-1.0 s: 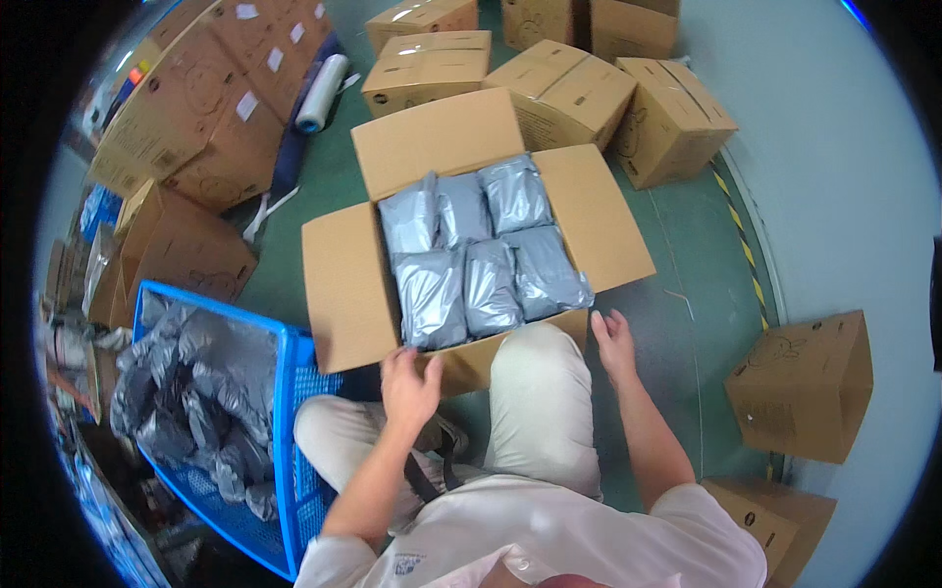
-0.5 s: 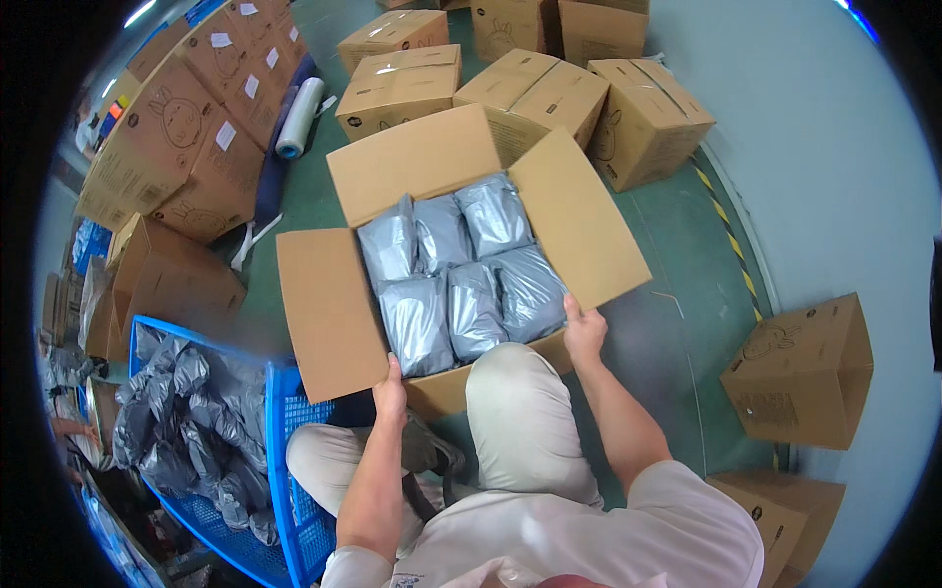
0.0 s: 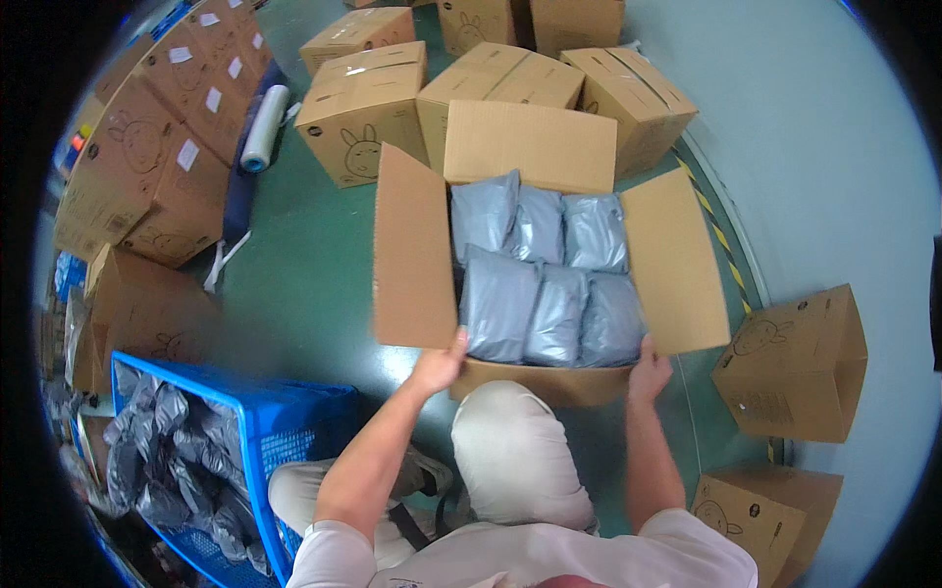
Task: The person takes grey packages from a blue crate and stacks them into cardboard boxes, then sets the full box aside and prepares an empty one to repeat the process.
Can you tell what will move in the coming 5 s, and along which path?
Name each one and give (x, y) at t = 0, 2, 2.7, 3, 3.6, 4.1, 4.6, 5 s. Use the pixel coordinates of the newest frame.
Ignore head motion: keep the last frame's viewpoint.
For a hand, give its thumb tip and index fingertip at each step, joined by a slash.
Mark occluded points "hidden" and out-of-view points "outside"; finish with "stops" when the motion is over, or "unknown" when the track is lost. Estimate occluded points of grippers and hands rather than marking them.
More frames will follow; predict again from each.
open cardboard box full of grey packages: (542, 265) (633, 202) stops
open cardboard box with rabbit print: (795, 365) hidden (412, 244) (425, 260) (424, 280) (405, 312) (474, 286) (432, 315)
left hand: (468, 329)/(461, 332) (281, 391)/(266, 361) (354, 349)/(352, 330) (410, 416)/(392, 386) (451, 389)/(440, 373) (353, 390)/(328, 368) (385, 345)/(326, 338) (369, 400)/(367, 400)

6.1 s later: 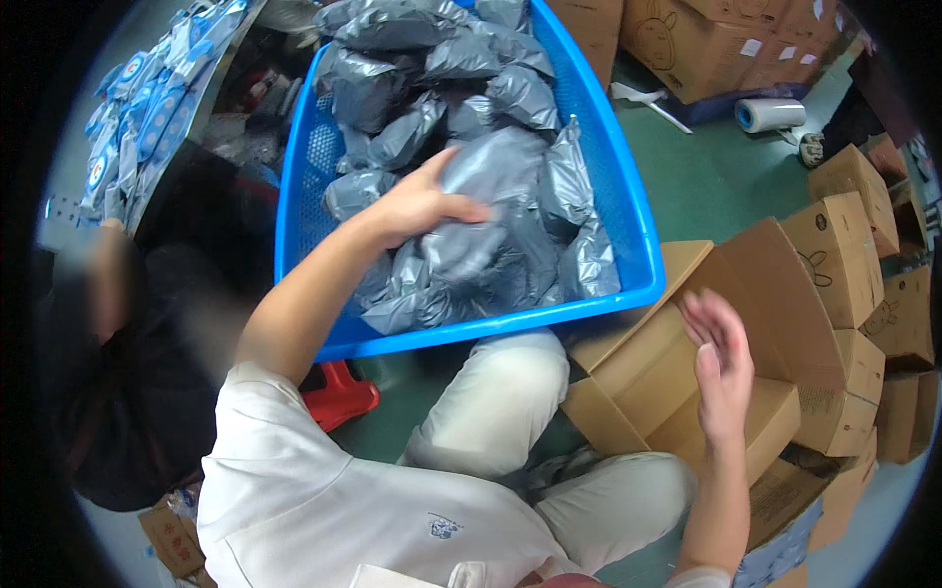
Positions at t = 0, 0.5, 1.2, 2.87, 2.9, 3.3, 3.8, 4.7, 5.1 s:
grey plastic package: (483, 198) (759, 379) (709, 378) hidden hidden hidden hidden (707, 392) (707, 392)
grey plastic package: (358, 194) (390, 193) (735, 367) (707, 364) stops
grey plastic package: hidden hidden hidden (570, 188) (616, 215) (769, 378) (729, 395) (684, 330) (684, 330)
grey plastic package: hidden hidden hidden hidden hidden (375, 231) (565, 176) hidden hidden
left hand: (495, 207)/(473, 158) (370, 213)/(380, 158) (754, 354)/(735, 324) (534, 184)/(533, 149) (559, 200)/(568, 161) (427, 242)/(381, 204) (593, 229)/(581, 113) (709, 366)/(705, 361) (530, 210)/(555, 159)
right hand: (701, 347)/(710, 296) (798, 385)/(775, 357) (719, 368)/(726, 383) (674, 267)/(643, 233) (686, 245)/(639, 218) (805, 393)/(789, 355) (742, 386)/(716, 379) (671, 356)/(679, 341) (712, 367)/(710, 358)

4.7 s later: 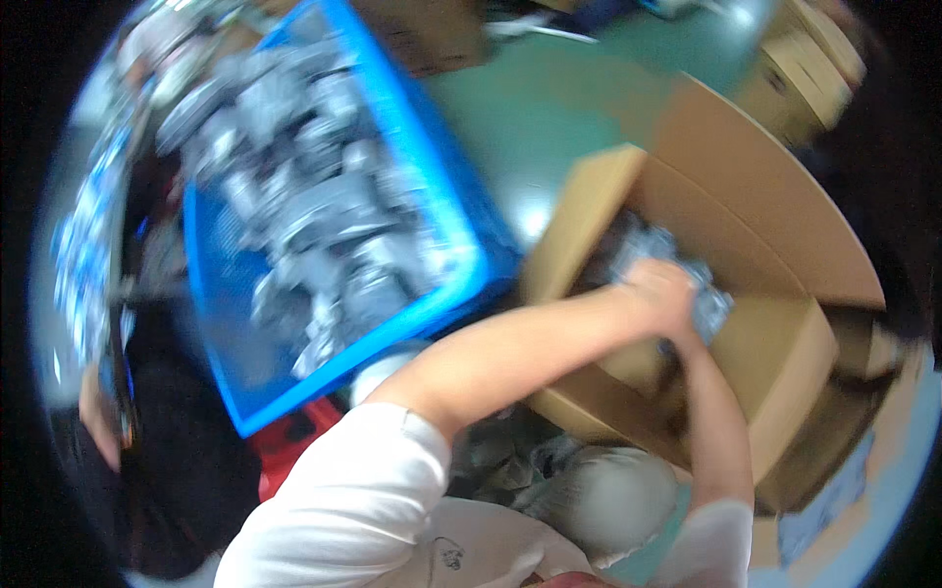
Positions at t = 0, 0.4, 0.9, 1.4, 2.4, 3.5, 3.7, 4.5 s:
grey plastic package: hidden (381, 179) (309, 186) (728, 210) (663, 385) (667, 381) hidden hidden
grey plastic package: hidden hidden (291, 368) (340, 349) (640, 345) (640, 359) (639, 356) (637, 346)
grey plastic package: hidden (251, 323) (251, 323) (251, 323) hidden hidden hidden (301, 311)
left hand: (668, 309)/(663, 301) (367, 225)/(360, 164) (286, 193)/(315, 176) (346, 371)/(352, 313) (682, 334)/(640, 299) (630, 352)/(642, 335) (671, 331)/(676, 322) (305, 301)/(286, 274)
right hand: (639, 298)/(645, 275) (653, 320)/(654, 305) (391, 297)/(452, 199) (760, 281)/(710, 229) (676, 367)/(653, 385) (643, 395)/(653, 371) (656, 370)/(659, 367) (606, 405)/(615, 390)

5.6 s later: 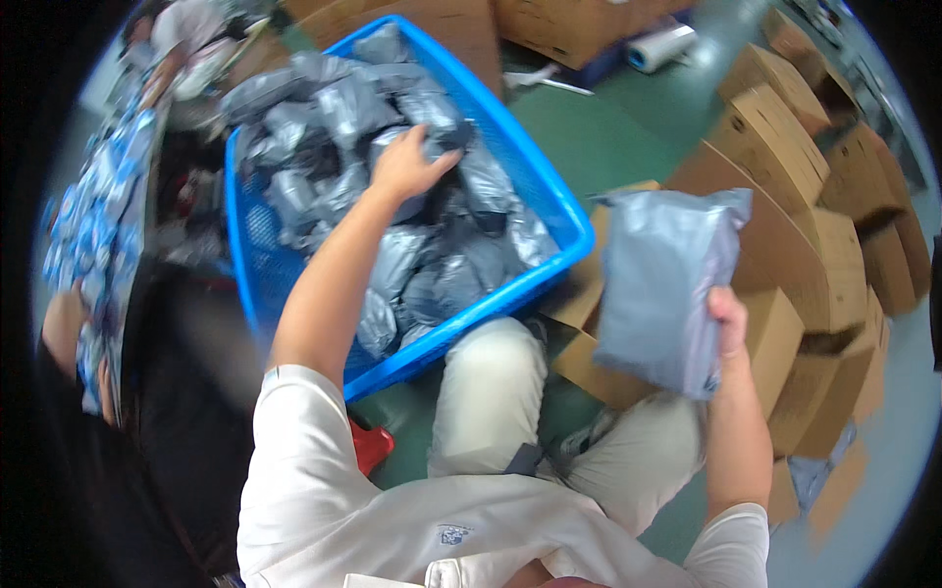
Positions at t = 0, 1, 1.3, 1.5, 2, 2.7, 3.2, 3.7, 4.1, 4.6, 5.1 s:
grey plastic package: (665, 287) (619, 324) stops
grey plastic package: (412, 165) (611, 291) (599, 297) (606, 297) (591, 299) (597, 310) stops
grey plastic package: (428, 106) (428, 106) (428, 106) (428, 106) (428, 106) (428, 106) (433, 127) (529, 157) (644, 246) (746, 336) (720, 305)
grey plastic package: hidden hidden hidden hidden hidden hidden hidden hidden hidden (441, 190) (700, 252)
left hand: (454, 157)/(421, 125) (611, 317)/(604, 275) (593, 328)/(606, 287) (594, 327)/(613, 290) (581, 336)/(598, 295) (649, 203)/(656, 178) (444, 141)/(441, 150) (467, 147)/(486, 167) (530, 277)/(535, 272) (469, 208)/(428, 189) (716, 273)/(691, 203)
right hand: (712, 289)/(670, 250) (616, 330)/(614, 332) (610, 348)/(609, 348) (613, 348)/(611, 347) (608, 359)/(609, 344) (652, 326)/(655, 332) (670, 298)/(669, 297) (671, 180)/(574, 200) (698, 252)/(654, 236) (752, 343)/(772, 327) (702, 311)/(741, 297)

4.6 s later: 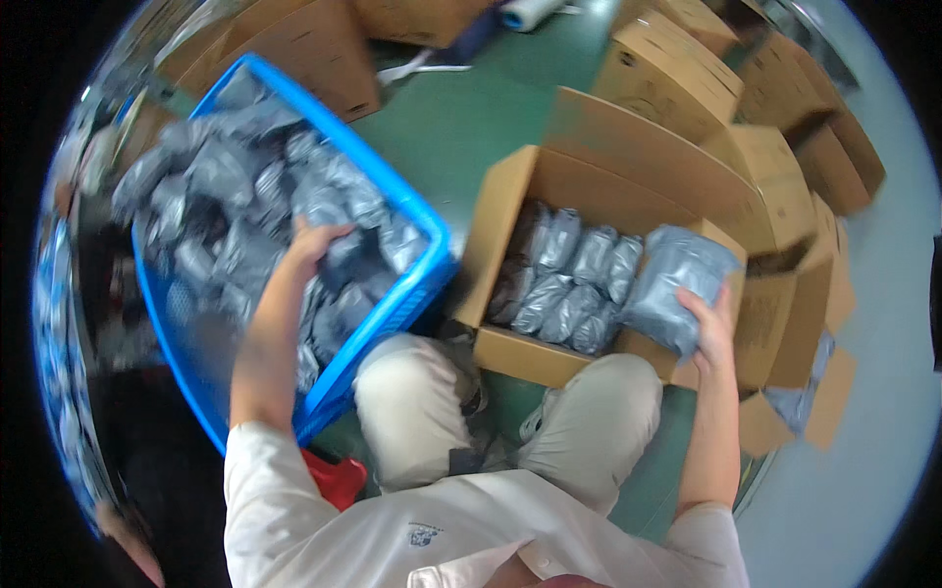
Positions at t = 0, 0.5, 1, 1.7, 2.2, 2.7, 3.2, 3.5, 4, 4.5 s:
grey plastic package: (677, 287) (647, 256) (627, 249) (647, 259) stops
grey plastic package: (324, 213) (607, 209) (613, 250) stops
grey plastic package: hidden hidden hidden (311, 269) (327, 233) (626, 259) (681, 285) (642, 296) (583, 229) (576, 233)
grey plastic package: hidden hidden hidden (342, 308) (342, 308) (370, 297) (328, 291) (275, 237) (541, 216) (534, 225)
left hand: (352, 225)/(314, 215) (617, 231)/(575, 159) (592, 277)/(581, 272) (331, 302)/(293, 249) (281, 236)/(303, 201) (367, 345)/(346, 286) (328, 328)/(292, 273) (241, 308)/(275, 230) (550, 234)/(523, 218) (539, 266)/(519, 246)
right hand: (685, 294)/(707, 270) (627, 268)/(668, 243) (602, 289)/(608, 271) (580, 279)/(581, 260) (368, 246)/(381, 181) (665, 261)/(635, 245) (692, 297)/(689, 279) (655, 295)/(645, 281) (584, 242)/(609, 241) (563, 257)/(592, 245)

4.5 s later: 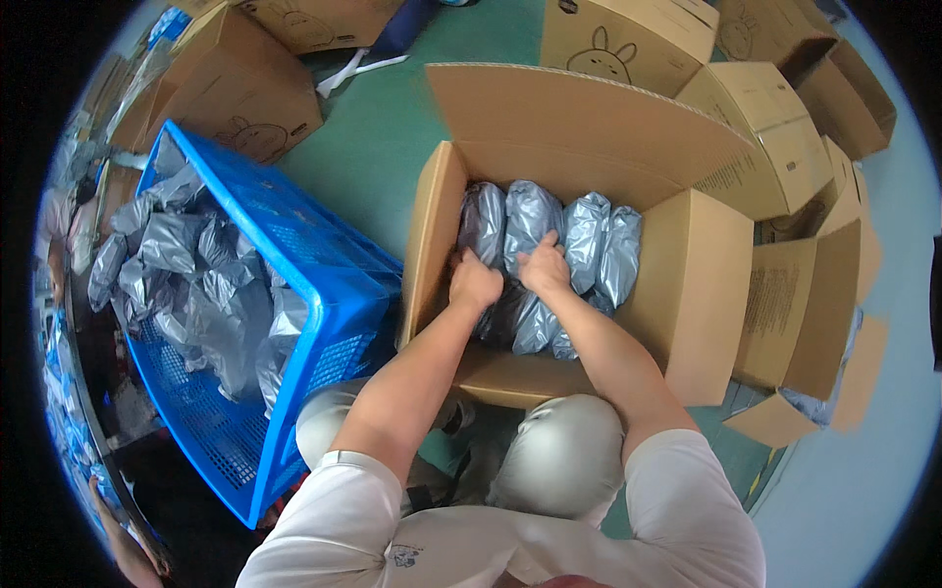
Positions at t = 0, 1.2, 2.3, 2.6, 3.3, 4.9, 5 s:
grey plastic package: hidden (273, 254) (598, 322) (589, 316) (598, 330) (573, 344) (573, 344)
grey plastic package: hidden hidden (439, 305) (548, 318) (554, 320) (530, 334) (530, 334)
grey plastic package: hidden hidden hidden hidden hidden (657, 288) (705, 315)
left hand: (491, 273)/(469, 251) (193, 273)/(248, 267) (445, 292)/(454, 269) (550, 340)/(528, 322) (545, 336)/(549, 327) (347, 325)/(320, 268) (355, 318)/(326, 268)
right hand: (522, 254)/(556, 233) (275, 279)/(283, 243) (599, 303)/(616, 306) (585, 319)/(609, 322) (571, 295)/(580, 281) (730, 308)/(677, 256) (758, 337)/(725, 291)

